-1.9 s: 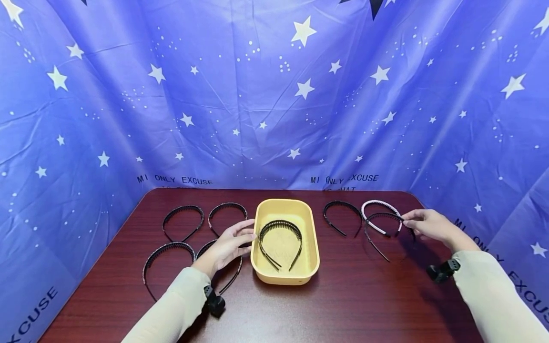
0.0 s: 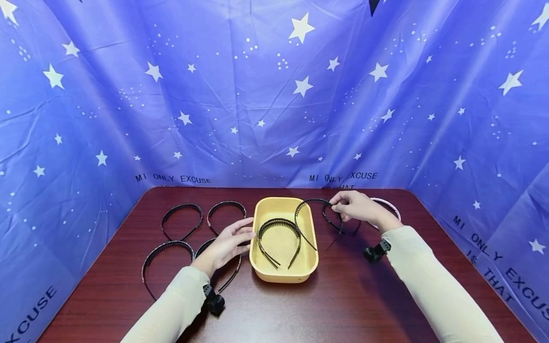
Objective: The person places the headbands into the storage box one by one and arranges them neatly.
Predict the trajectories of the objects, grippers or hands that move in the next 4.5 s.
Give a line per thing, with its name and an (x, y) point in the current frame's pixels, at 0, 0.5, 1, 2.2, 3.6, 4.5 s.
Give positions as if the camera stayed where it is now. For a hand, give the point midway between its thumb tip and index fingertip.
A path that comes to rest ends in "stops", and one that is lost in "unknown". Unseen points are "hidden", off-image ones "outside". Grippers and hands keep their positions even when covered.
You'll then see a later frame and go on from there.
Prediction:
black toothed headband: (318, 222) (304, 224) (291, 230) (281, 235) stops
right hand: (336, 208) (322, 210) (311, 212) (298, 218) (296, 222) (296, 223)

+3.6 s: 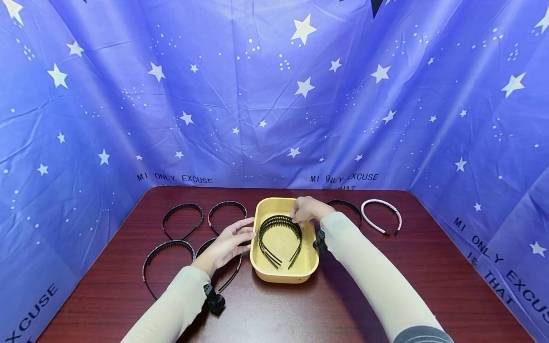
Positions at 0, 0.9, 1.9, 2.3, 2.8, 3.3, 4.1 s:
right hand: (297, 222) (296, 223) (295, 221) (295, 220) (301, 211) (314, 204) (345, 200)

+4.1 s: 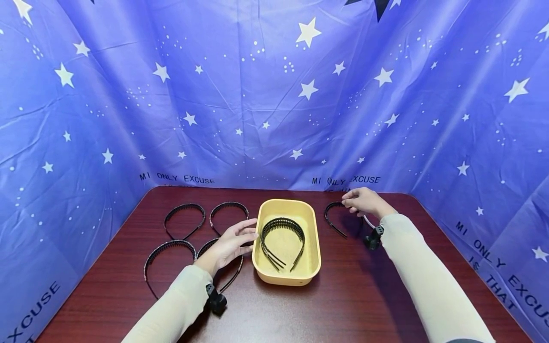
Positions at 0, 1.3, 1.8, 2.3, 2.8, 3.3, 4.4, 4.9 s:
right hand: (347, 202) (360, 208) (358, 213) (359, 213) (361, 211) (362, 208) (364, 204) (357, 202)

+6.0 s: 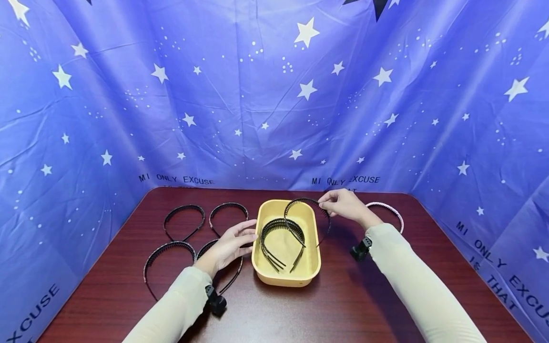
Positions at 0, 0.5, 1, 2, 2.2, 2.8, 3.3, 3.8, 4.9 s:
black toothed headband: (307, 222) (296, 224) (289, 230) (282, 238) stops
right hand: (324, 205) (313, 207) (306, 211) (298, 218) (298, 219) (297, 220) (297, 220) (297, 222) (305, 212)

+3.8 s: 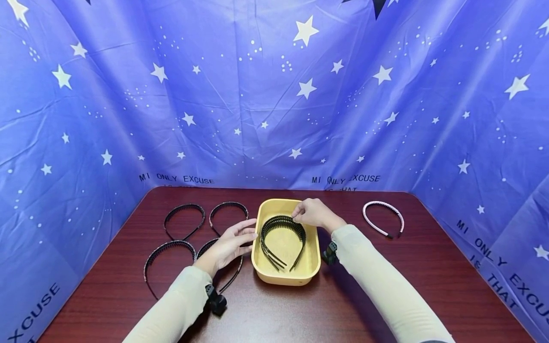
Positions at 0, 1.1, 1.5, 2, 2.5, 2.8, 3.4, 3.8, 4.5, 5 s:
right hand: (297, 221) (304, 211) (319, 207) (341, 205) (369, 200) (385, 199) (400, 208) (403, 211) (405, 216) (402, 216)

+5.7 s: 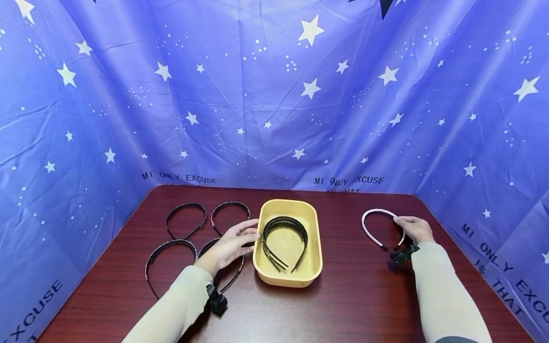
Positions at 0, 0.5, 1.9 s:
pale pink headband: (383, 227) (381, 227) (361, 220)
right hand: (402, 221) (397, 221) (378, 210)

